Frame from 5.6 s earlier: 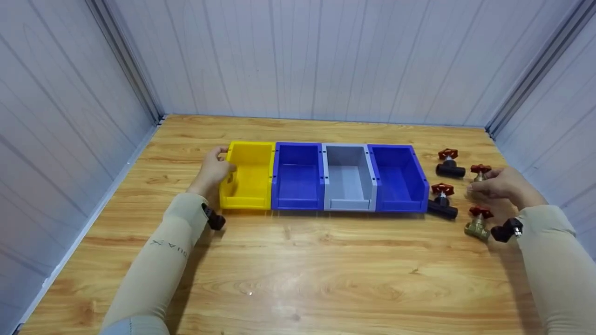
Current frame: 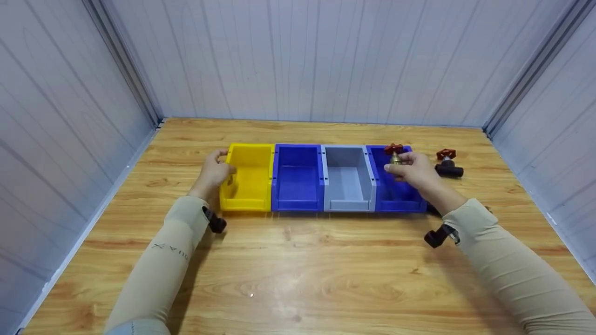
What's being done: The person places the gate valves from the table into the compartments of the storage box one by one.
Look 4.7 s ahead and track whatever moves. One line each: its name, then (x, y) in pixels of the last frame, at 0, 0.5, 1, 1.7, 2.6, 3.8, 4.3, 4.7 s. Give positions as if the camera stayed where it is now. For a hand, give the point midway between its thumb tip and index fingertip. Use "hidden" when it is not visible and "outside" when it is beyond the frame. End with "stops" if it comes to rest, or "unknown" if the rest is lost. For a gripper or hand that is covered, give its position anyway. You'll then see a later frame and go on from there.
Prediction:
brass gate valve with red handwheel: hidden (393, 165) (390, 167) (385, 171) stops

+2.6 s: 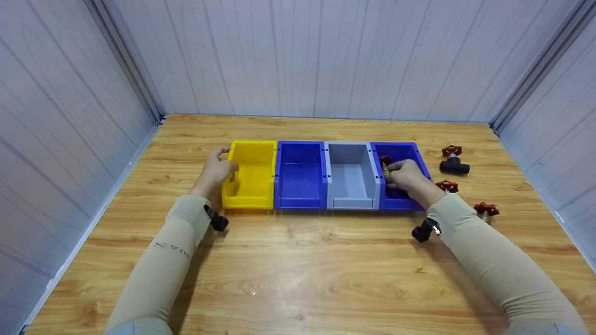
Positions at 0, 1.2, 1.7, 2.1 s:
right hand: (383, 172) (383, 169) (387, 154) (393, 144)

